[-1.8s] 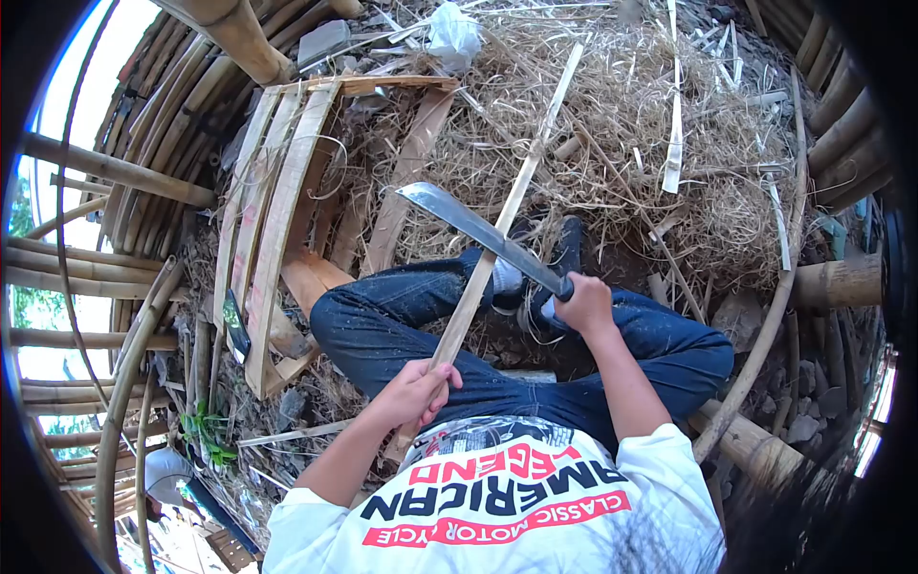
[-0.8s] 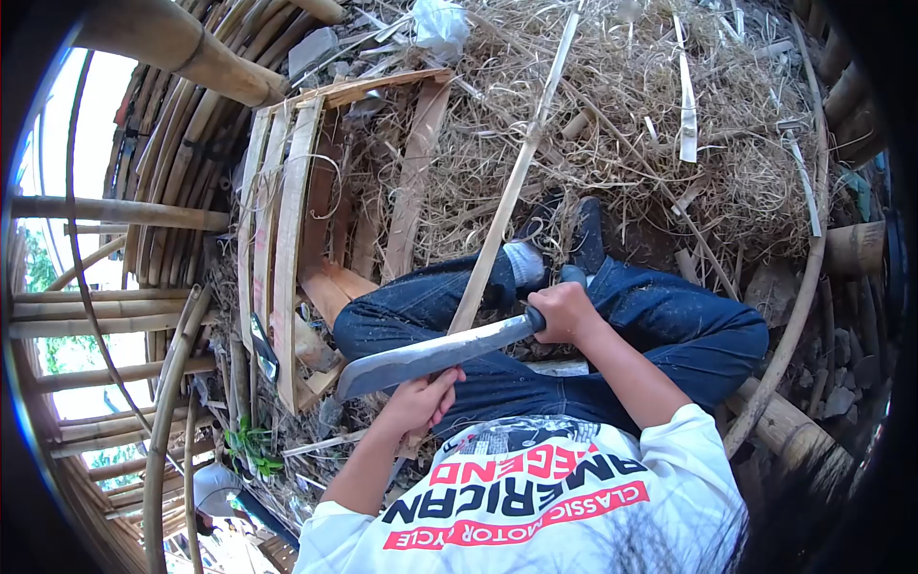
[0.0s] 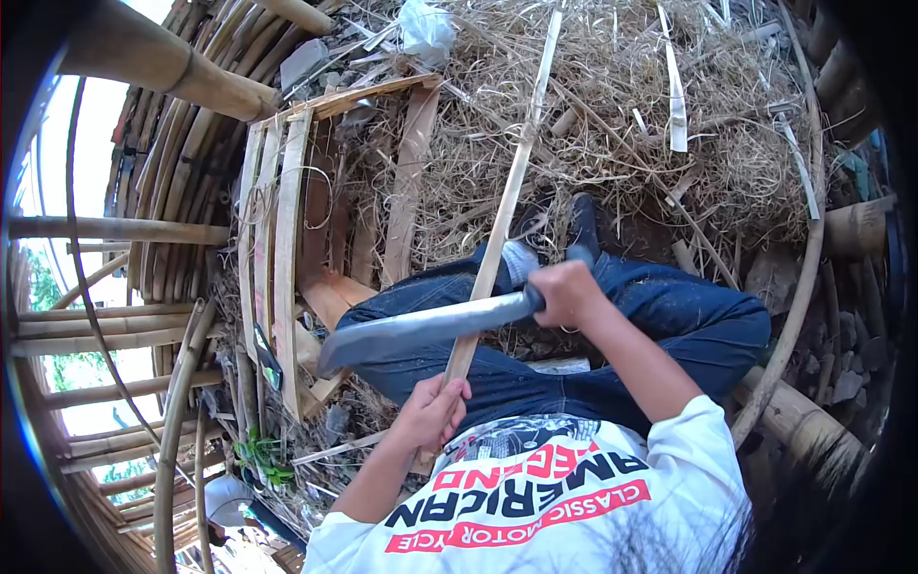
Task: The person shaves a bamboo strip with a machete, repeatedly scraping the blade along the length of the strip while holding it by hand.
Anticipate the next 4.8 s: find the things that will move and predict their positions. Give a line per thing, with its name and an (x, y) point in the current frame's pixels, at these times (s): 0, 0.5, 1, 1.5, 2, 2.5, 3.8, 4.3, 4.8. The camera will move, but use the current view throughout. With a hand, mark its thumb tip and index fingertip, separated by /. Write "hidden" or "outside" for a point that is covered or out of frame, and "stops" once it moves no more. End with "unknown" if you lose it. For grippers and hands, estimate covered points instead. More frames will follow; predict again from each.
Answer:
machete with dark handle: (459, 319) (464, 267) (446, 319) (486, 215) (477, 209) (461, 251) (465, 220) (505, 165) (524, 164)
long bamboo strip: (498, 237) (495, 231) (496, 223) (503, 219) (499, 220) (499, 223) (504, 207) stops
left hand: (457, 376)/(465, 392) (450, 386)/(468, 381) (451, 375)/(458, 382) (456, 363)/(449, 392) (456, 372)/(467, 395) (458, 372)/(476, 392) (452, 349)/(456, 381) (463, 366)/(460, 395) (451, 370)/(470, 395)
right hand: (540, 289)/(545, 278) (548, 275)/(549, 259) (523, 304)/(525, 290) (555, 243)/(561, 233) (546, 238)/(555, 227) (534, 271)/(538, 256) (539, 254)/(547, 244) (564, 208)/(570, 197) (586, 194)/(594, 183)

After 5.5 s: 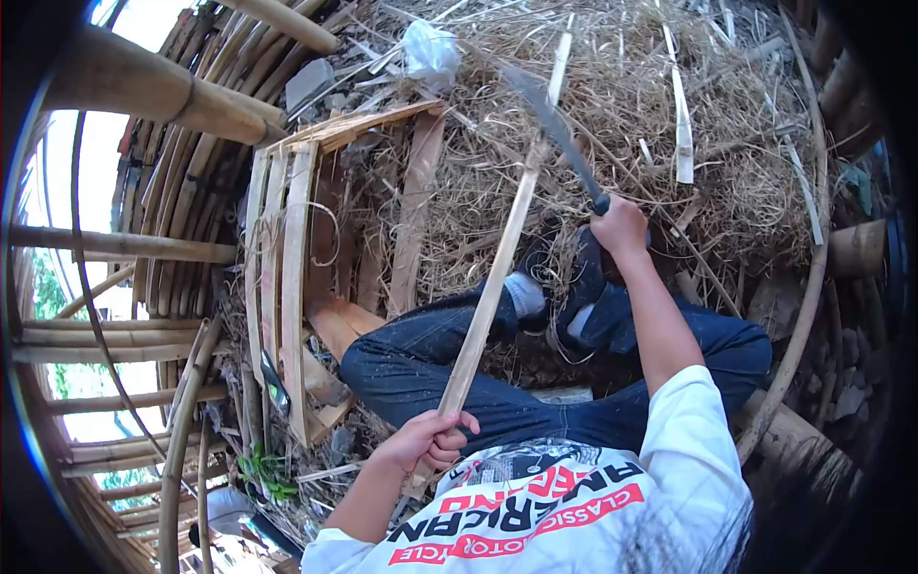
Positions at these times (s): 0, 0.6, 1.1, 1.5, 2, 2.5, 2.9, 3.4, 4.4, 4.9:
machete with dark handle: (568, 148) (493, 265) (437, 363) (445, 361) (465, 358) (505, 287) (472, 333) (494, 263) (501, 236) (515, 200)
long bamboo strip: (505, 254) (506, 259) (510, 269) (511, 275) (509, 290) (487, 300) (506, 283) (514, 260) (520, 249) (516, 259)
left hand: (455, 408)/(473, 426) (470, 402)/(481, 411) (489, 418)/(486, 413) (485, 414)/(491, 408) (480, 416)/(489, 410) (459, 423)/(466, 420) (480, 406)/(484, 407) (481, 409)/(487, 405) (483, 426)/(492, 420) (477, 430)/(483, 426)
right hand: (594, 216)/(603, 209) (550, 329)/(566, 321) (514, 395)/(531, 384) (527, 390)/(536, 373) (543, 366)/(551, 353) (575, 330)/(586, 322) (546, 363)/(560, 348) (562, 308)/(576, 299) (572, 253)/(579, 241) (581, 224)/(587, 210)

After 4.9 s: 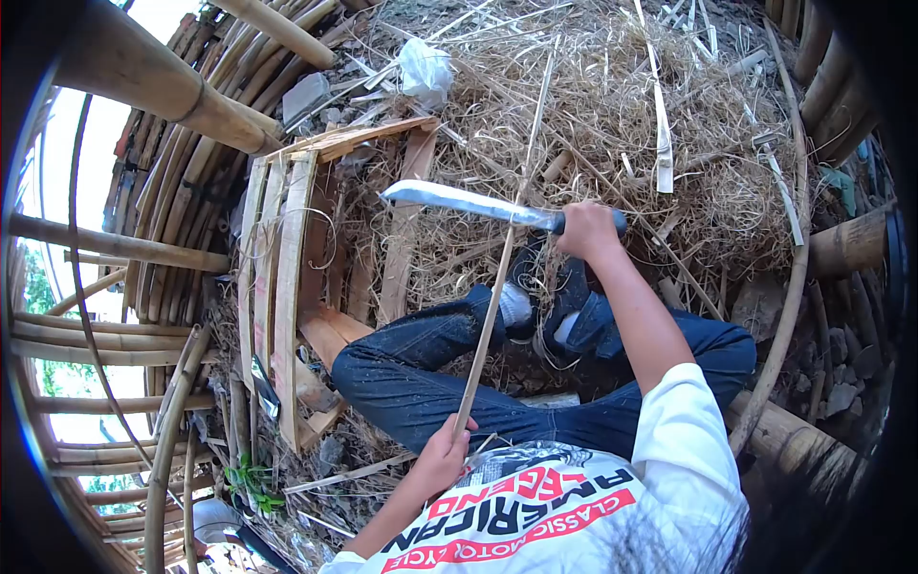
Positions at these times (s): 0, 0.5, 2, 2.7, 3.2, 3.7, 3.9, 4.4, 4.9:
machete with dark handle: (502, 211) (504, 200) (524, 197) (542, 223) (534, 263) (468, 276) (436, 327) (457, 349) (449, 399)
long bamboo strip: (503, 265) (501, 257) (508, 289) (501, 331) (504, 308) (483, 293) (489, 303) (504, 295) (515, 301)
left hand: (467, 430)/(472, 426) (461, 424)/(469, 422) (458, 416)/(436, 376) (451, 480)/(437, 474) (459, 464)/(446, 466) (447, 430)/(443, 437) (463, 440)/(458, 420) (472, 421)/(473, 442) (485, 419)/(490, 440)
right hand: (565, 233)/(570, 220) (566, 229)/(572, 216) (567, 243)/(575, 246) (545, 258)/(555, 263) (531, 301)/(541, 305) (520, 380)/(533, 383) (509, 402)/(521, 395) (541, 385)/(550, 374) (546, 409)/(554, 396)

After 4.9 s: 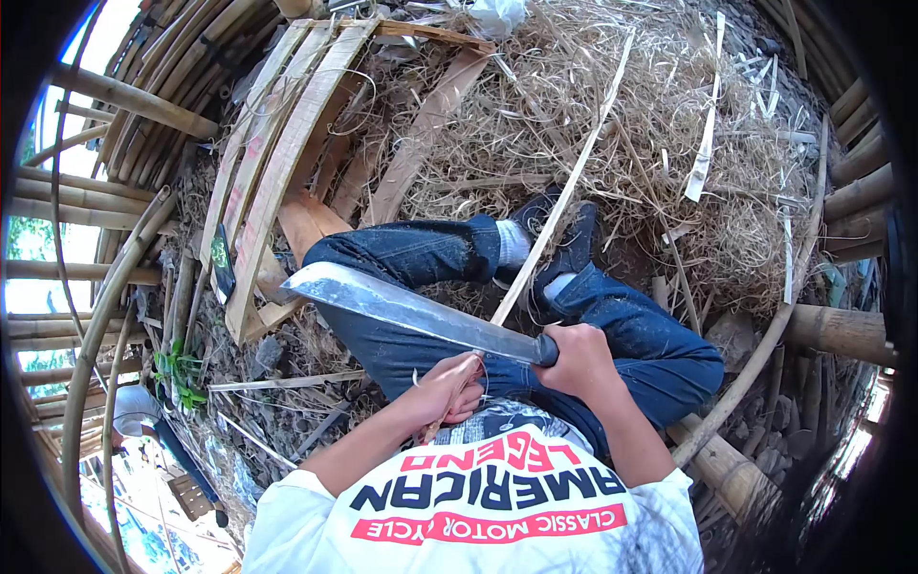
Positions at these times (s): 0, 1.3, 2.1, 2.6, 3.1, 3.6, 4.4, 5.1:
machete with dark handle: (436, 319) (539, 215) (478, 284) (570, 189) (597, 167) (534, 219) (634, 206) (448, 271)
long bamboo strip: (546, 232) (544, 245) (552, 230) (546, 233) (548, 228) (549, 212) (510, 218) (408, 297)
left hand: (477, 349)/(475, 375) (469, 369)/(465, 397) (481, 364)/(485, 376) (476, 368)/(469, 385) (463, 362)/(458, 392) (457, 362)/(450, 392) (434, 350)/(432, 354) (373, 378)/(370, 374)
right hand: (537, 357)/(550, 346) (596, 296)/(603, 292) (568, 321)/(576, 311) (588, 286)/(594, 288) (624, 235)/(630, 234) (597, 253)/(611, 246) (594, 297)/(601, 314) (475, 370)/(518, 360)

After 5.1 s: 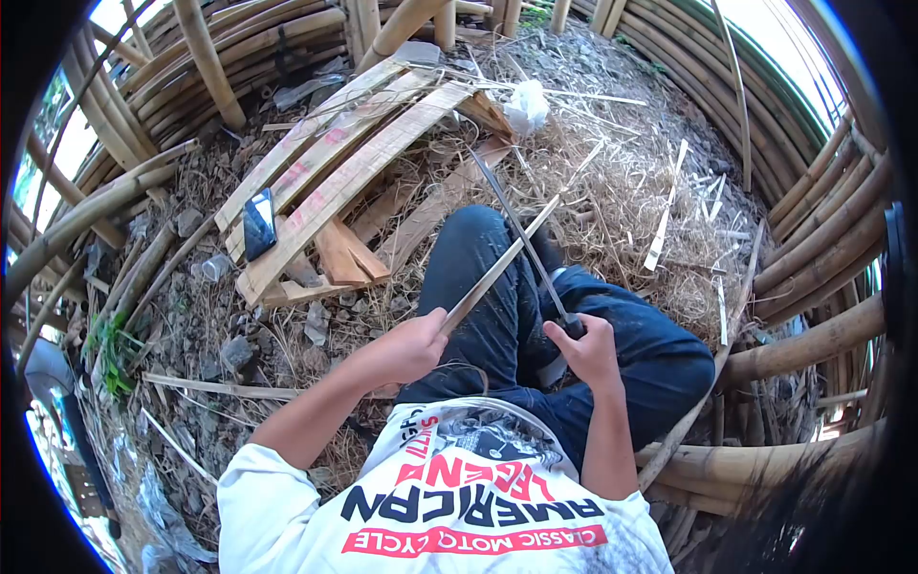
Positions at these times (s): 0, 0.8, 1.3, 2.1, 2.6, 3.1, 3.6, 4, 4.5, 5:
machete with dark handle: (531, 251) (577, 228) (566, 229) (569, 223) (583, 228) (532, 254) (483, 274) (480, 294) (477, 310) (492, 290)
long bamboo strip: (502, 263) (553, 246) (546, 252) (561, 260) (562, 261) (557, 265) (561, 273) (556, 279) (563, 276) (569, 273)
left hand: (444, 335)/(437, 335) (445, 347)/(438, 341) (462, 338)/(461, 352) (467, 349)/(454, 358) (481, 343)/(467, 353) (496, 353)/(468, 339) (525, 368)/(505, 370) (513, 372)/(500, 370) (517, 373)/(507, 369) (512, 378)/(509, 366)
right hand: (545, 322)/(563, 329) (590, 268)/(611, 280) (583, 277)/(603, 281) (599, 276)/(601, 266) (590, 281)/(598, 279) (541, 321)/(550, 323) (522, 348)/(535, 345) (542, 350)/(549, 345) (546, 363)/(551, 358) (554, 351)/(558, 351)

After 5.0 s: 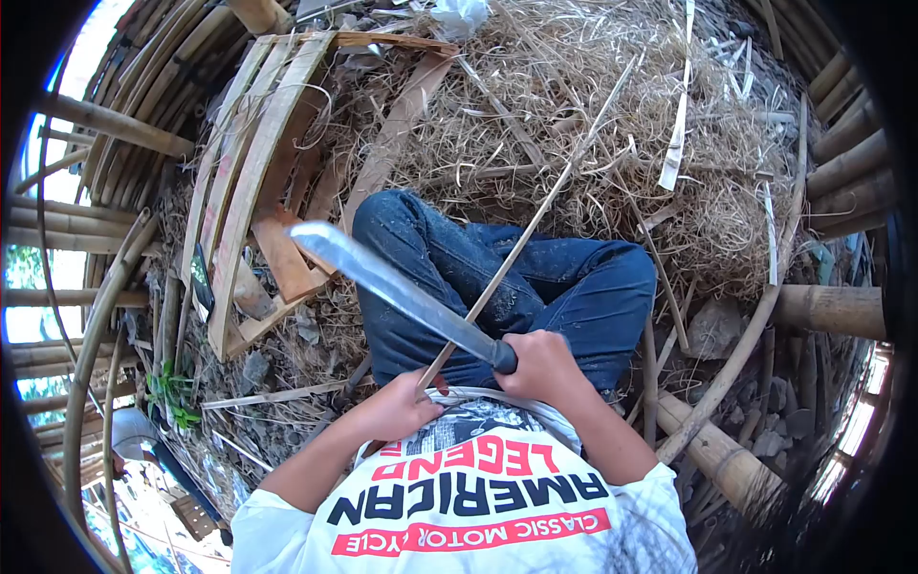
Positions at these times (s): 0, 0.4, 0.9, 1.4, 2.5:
machete with dark handle: (410, 298) (443, 256) (457, 218) (455, 212) (519, 185)
long bamboo strip: (522, 243) (525, 232) (530, 218) (528, 210) (497, 233)
left hand: (444, 407)/(444, 388) (446, 406)/(447, 387) (439, 405)/(440, 387) (436, 404)/(437, 389) (414, 379)/(405, 344)
right hand: (501, 363)/(512, 357) (515, 338)/(525, 330) (525, 303)/(534, 300) (520, 290)/(529, 287) (559, 251)/(574, 249)

